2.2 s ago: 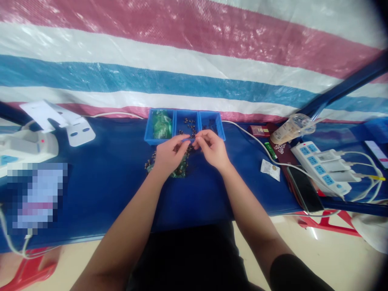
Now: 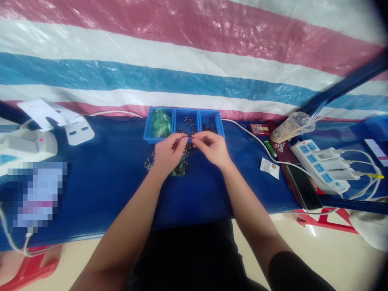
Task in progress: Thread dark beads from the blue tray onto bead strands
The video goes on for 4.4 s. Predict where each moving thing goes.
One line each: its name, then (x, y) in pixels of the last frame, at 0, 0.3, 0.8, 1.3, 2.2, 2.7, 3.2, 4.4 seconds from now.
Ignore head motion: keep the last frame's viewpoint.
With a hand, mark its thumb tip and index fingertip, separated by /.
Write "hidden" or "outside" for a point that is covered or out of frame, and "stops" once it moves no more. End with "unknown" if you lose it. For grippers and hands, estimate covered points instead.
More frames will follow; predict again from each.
right hand: (192, 141)/(192, 138) (194, 140)/(193, 138) (194, 140)/(194, 139) (194, 139)/(195, 143) (209, 132)/(206, 136) (200, 170)/(197, 168) (197, 150)/(196, 148) (194, 141)/(193, 138)

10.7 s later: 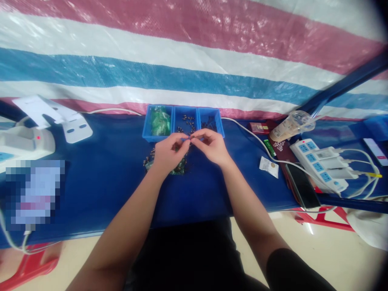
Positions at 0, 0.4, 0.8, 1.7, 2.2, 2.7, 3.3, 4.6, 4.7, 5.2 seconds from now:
right hand: (191, 140)/(191, 138) (190, 142)/(189, 140) (194, 138)/(194, 134) (212, 125)/(211, 127) (198, 149)/(194, 148) (198, 152)/(195, 153) (195, 145)/(194, 144) (191, 143)/(192, 139) stops

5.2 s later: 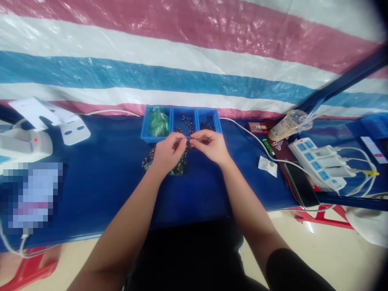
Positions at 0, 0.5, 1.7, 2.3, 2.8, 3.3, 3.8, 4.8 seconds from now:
right hand: (190, 142)/(191, 138) (189, 143)/(191, 138) (189, 143)/(190, 138) (189, 143)/(190, 138) (188, 142)/(187, 142) (189, 139)/(190, 136) (190, 139)/(190, 137) (200, 137)/(198, 136)

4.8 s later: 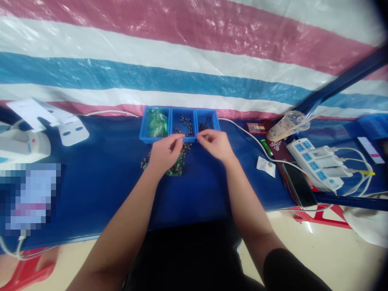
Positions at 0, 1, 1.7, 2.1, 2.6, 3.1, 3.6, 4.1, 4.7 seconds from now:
left hand: (182, 140)/(185, 136) (181, 140)/(183, 136) (189, 146)/(188, 137) (185, 143)/(186, 141) stops
right hand: (199, 137)/(197, 137) (189, 143)/(190, 144) (194, 134)/(195, 135) (190, 135)/(193, 136) (188, 141)/(188, 137) stops

